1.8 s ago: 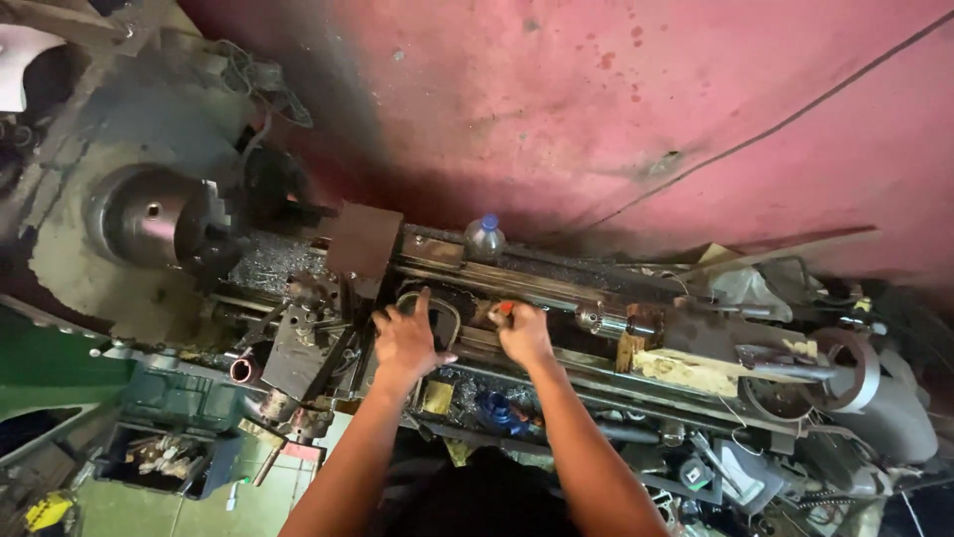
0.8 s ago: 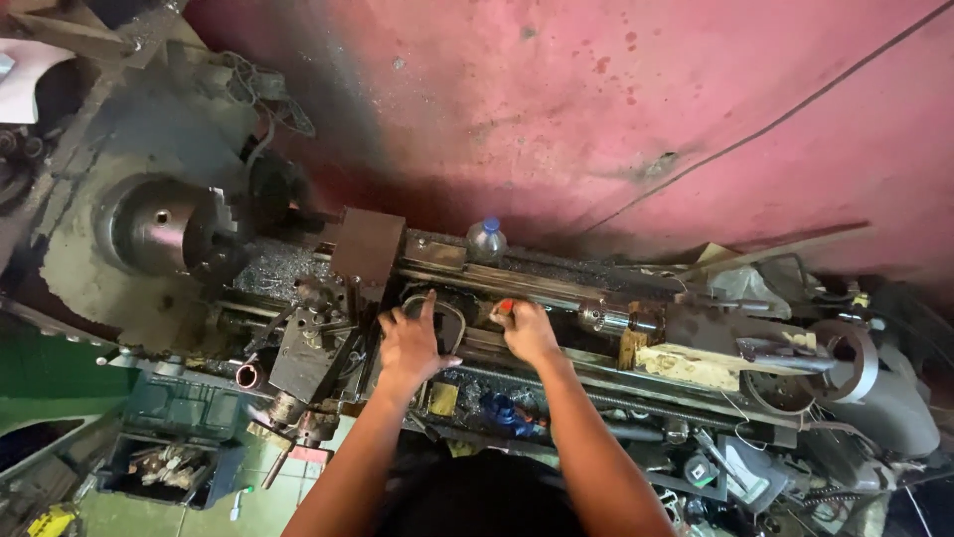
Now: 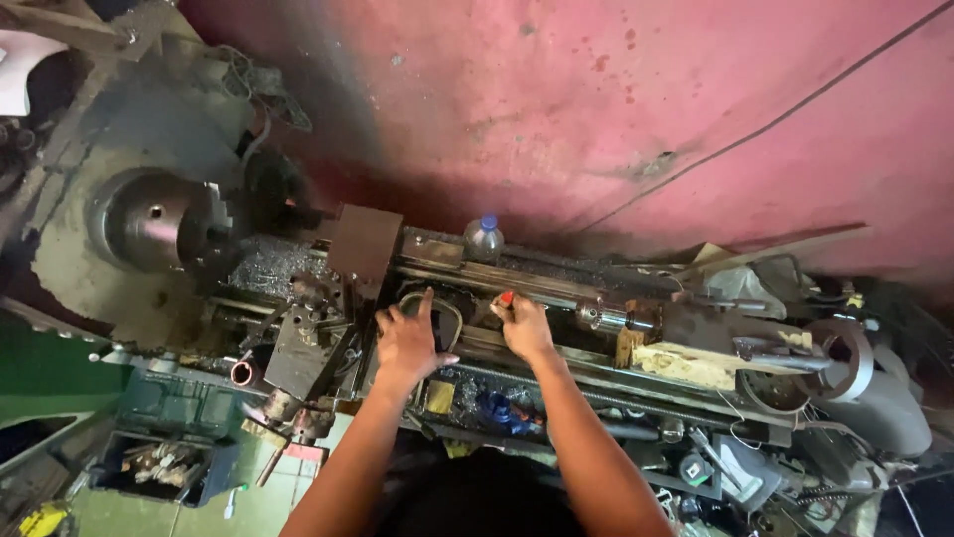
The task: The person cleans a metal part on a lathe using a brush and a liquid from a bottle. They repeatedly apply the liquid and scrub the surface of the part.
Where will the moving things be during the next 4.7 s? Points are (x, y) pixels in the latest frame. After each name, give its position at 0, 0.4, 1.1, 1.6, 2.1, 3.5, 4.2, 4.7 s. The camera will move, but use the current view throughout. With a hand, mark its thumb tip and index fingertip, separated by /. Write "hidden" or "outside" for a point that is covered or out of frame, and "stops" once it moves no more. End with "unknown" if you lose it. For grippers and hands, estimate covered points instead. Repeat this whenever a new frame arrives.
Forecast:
brush with orange handle: (504, 301) (506, 304) (500, 314) (511, 301) (526, 305) (513, 311) (513, 297) (493, 286)
right hand: (495, 308)/(498, 305) (497, 316)/(497, 310) (498, 312)/(488, 310) (514, 307)/(500, 301) (524, 312)/(517, 309) (512, 326)/(514, 325) (512, 308)/(511, 305) (485, 298)/(489, 294)

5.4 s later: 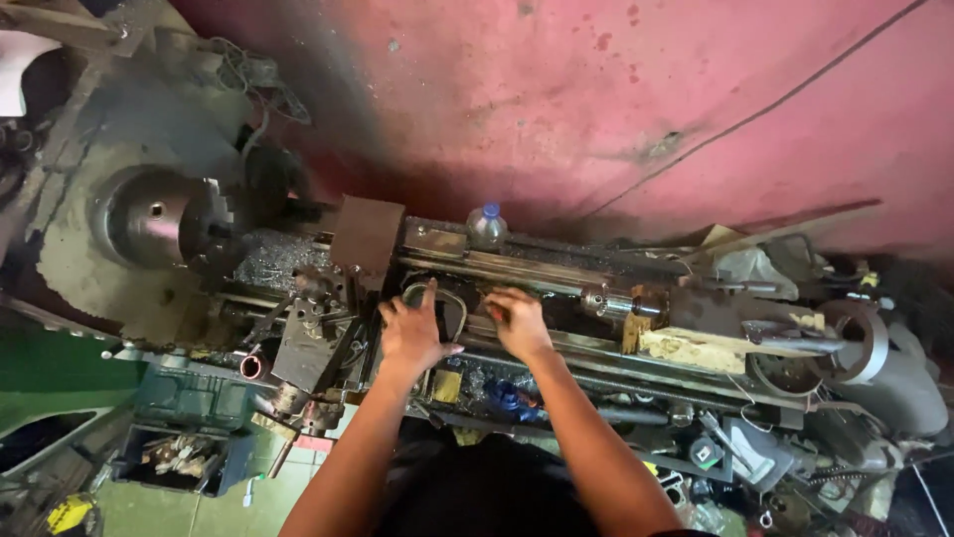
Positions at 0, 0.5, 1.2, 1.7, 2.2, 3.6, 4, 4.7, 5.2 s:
brush with orange handle: (493, 309) (526, 312) (538, 317) (526, 315) (553, 314) (582, 319) (577, 327) (539, 293) (537, 310)
right hand: (490, 309)/(484, 303) (528, 320)/(519, 308) (534, 316)/(526, 310) (510, 319)/(506, 312) (553, 316)/(548, 311) (572, 315)/(571, 313) (568, 321)/(565, 315) (531, 287)/(532, 287) (526, 306)/(526, 303)

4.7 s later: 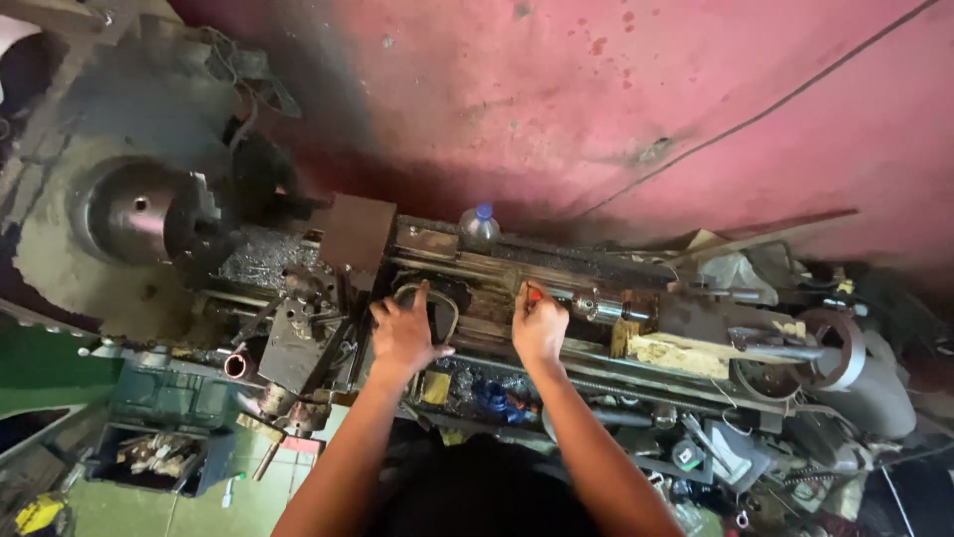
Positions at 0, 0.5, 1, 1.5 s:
brush with orange handle: (532, 295) (530, 313) (514, 267) (535, 255)
small dark container with pale rim: (426, 312) (423, 316) (415, 319) (411, 324)
right hand: (524, 289)/(525, 289) (520, 308)/(520, 305) (505, 264)/(506, 282) (530, 250)/(527, 258)

